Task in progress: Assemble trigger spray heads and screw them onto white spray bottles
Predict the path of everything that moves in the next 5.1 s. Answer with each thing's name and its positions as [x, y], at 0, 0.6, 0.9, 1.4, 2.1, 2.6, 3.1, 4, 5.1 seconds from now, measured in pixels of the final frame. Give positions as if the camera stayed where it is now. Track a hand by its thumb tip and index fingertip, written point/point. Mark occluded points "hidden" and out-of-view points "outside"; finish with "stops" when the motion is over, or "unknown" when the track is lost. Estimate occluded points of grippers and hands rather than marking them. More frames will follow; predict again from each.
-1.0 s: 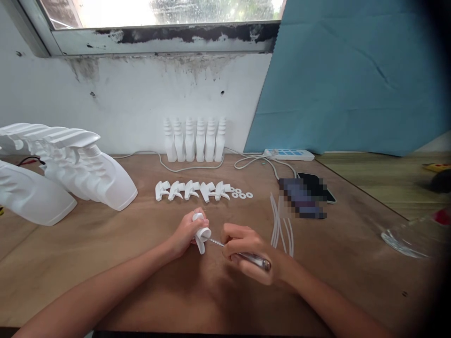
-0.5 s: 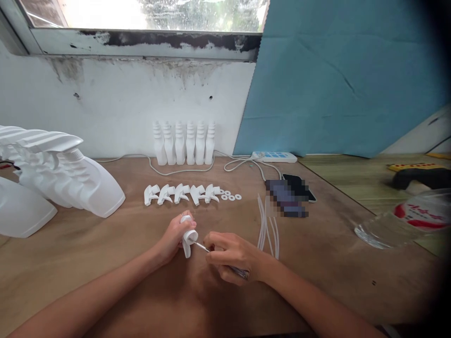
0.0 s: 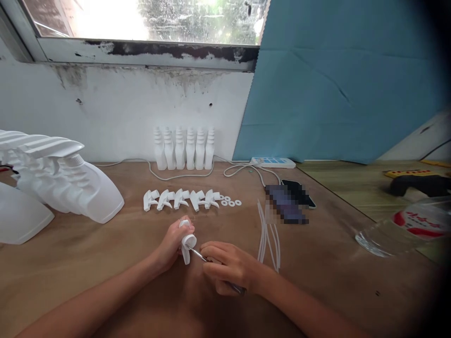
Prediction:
small screwdriver: [220, 271] [218, 267] [216, 267] [214, 265] [218, 254] [251, 213] [248, 205] [251, 202] [252, 202]
white trigger spray head: [187, 241] [186, 238] [186, 237] [187, 234] [188, 231] stops
white ring gasket: hidden hidden hidden hidden [195, 222] [236, 194] [236, 193] [238, 193] [239, 200]
left hand: [194, 227]/[187, 233] [192, 223]/[186, 230] [192, 222]/[187, 229] [188, 215]/[187, 229] [193, 217]/[193, 223] stops
right hand: [213, 271]/[210, 278] [215, 267]/[208, 274] [209, 268]/[201, 268] [208, 261]/[190, 251] [215, 250]/[201, 251] [245, 209]/[234, 207] [242, 202]/[234, 198] [242, 199]/[242, 200] [244, 200]/[242, 201]

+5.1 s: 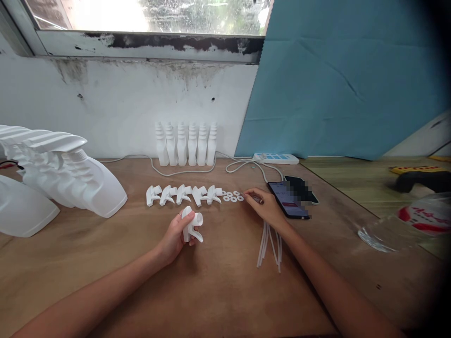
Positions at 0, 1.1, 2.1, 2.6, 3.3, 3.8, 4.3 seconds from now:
small screwdriver: [254, 197] [245, 200] [258, 197] [260, 196] [264, 197] [263, 197] [258, 197]
right hand: [246, 195]/[244, 196] [237, 200]/[233, 198] [251, 194]/[247, 196] [253, 194]/[250, 196] [256, 195]/[252, 198] [255, 194]/[252, 197] [248, 196]/[244, 199]

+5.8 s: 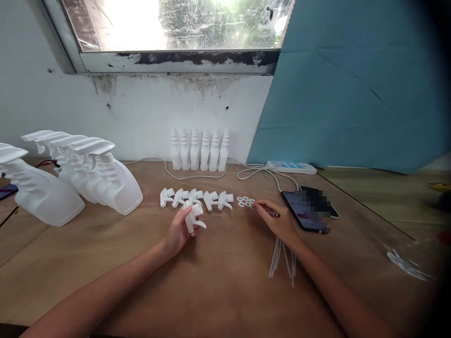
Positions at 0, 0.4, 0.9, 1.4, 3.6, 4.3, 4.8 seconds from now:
small screwdriver: [269, 210] [271, 210] [271, 212] [269, 212] [279, 209] [252, 237] [249, 236]
white trigger spray head: [194, 217] [149, 191] [151, 198] stops
white spray bottle: [49, 199] [49, 199] [49, 199] [49, 199] hidden [171, 241] [175, 246]
white trigger spray head: [10, 154] [10, 154] [10, 154] [10, 154] hidden [243, 255] [248, 257]
left hand: [192, 205]/[194, 210] [153, 190]/[147, 184] [149, 193]/[150, 190] [150, 193]/[150, 190] unknown
right hand: [257, 205]/[253, 207] [259, 205]/[256, 207] [259, 206]/[255, 209] [258, 207]/[254, 209] [265, 203]/[257, 207] [235, 228]/[231, 256] [233, 238]/[230, 259]

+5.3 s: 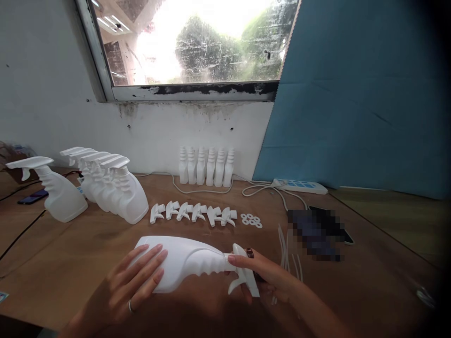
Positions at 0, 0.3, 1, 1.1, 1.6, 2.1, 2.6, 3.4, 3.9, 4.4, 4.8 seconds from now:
small screwdriver: [250, 253] [252, 254] [260, 276] [262, 280] [299, 254] [311, 237] [306, 239] [297, 242] [229, 266] [232, 269] [322, 274]
white spray bottle: [176, 262] [177, 273] [169, 303] [167, 303] [161, 254] [165, 167] [172, 167] [177, 165] stops
white trigger spray head: [244, 270] [248, 272] [245, 277] [247, 280] [276, 237] [291, 223] [288, 222] [284, 227] [211, 237] [198, 245] [179, 237]
translucent dip tube: hidden hidden hidden hidden [238, 227] [245, 189] [240, 192] [257, 198] [220, 197] [260, 239] [290, 256]
left hand: [150, 286]/[163, 274] [151, 303]/[162, 282] [155, 281]/[156, 282] [155, 278]/[155, 284] [154, 229]/[160, 238] [164, 171]/[161, 171] [175, 171]/[170, 169] [193, 182]/[192, 177] [218, 251]/[223, 234] [214, 253]/[210, 255] [193, 235]/[193, 247]
right hand: [227, 253]/[229, 275] [228, 257]/[231, 270] [235, 303]/[234, 292] [238, 310]/[232, 293] [272, 245]/[262, 229] [279, 225]/[282, 216] [278, 227]/[279, 218] [273, 228]/[275, 218] [223, 257]/[214, 230] [227, 249]/[215, 244] [310, 257]/[287, 255]

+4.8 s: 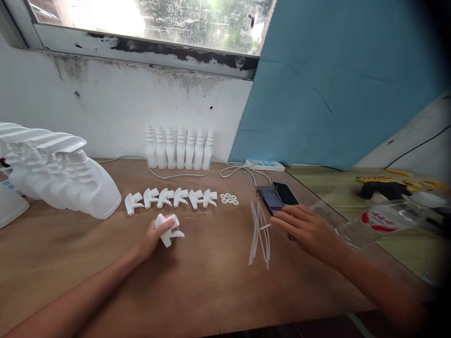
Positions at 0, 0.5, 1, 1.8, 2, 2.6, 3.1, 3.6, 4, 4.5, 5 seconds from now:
small screwdriver: [291, 237] [261, 232] [224, 226] [200, 231] [202, 233] [196, 256] [200, 256] [202, 252] [216, 237] [253, 209] [266, 205]
white trigger spray head: [168, 229] [173, 224] [166, 237] [165, 235] [166, 234] [170, 238] [174, 235] [175, 234] [176, 227] [183, 227] [206, 232]
translucent dip tube: [266, 226] [260, 235] [256, 232] stops
white ring gasket: hidden hidden [168, 232] [167, 230] [168, 228] [172, 232] [178, 229] [180, 226] [194, 210] [238, 206] [241, 216]
left hand: [180, 222]/[179, 233] [177, 221]/[182, 218] [174, 219]/[171, 222] [173, 219]/[170, 221] [172, 217]/[170, 221] [176, 216]/[174, 226] [174, 212]/[179, 224] [175, 212]/[179, 223] [173, 211]/[178, 218] [187, 224]/[184, 219] [209, 231]/[206, 224]
right hand: [283, 224]/[265, 226] [266, 238]/[250, 237] [218, 223]/[212, 230] [188, 232]/[183, 239] [193, 233]/[184, 240] [187, 258]/[176, 250] [190, 254]/[184, 252] [198, 253]/[190, 257] [215, 236]/[204, 238] [246, 209]/[244, 215] [253, 204]/[252, 215]

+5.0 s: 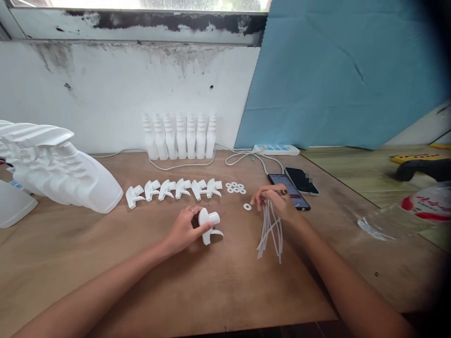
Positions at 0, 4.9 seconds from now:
small screwdriver: [278, 193] [310, 204]
white trigger spray head: [209, 224] [220, 215]
white spray bottle: [14, 205] [203, 142]
left hand: [212, 224]/[209, 216] [196, 148]/[193, 143]
right hand: [261, 193]/[260, 205] [292, 186]/[294, 178]

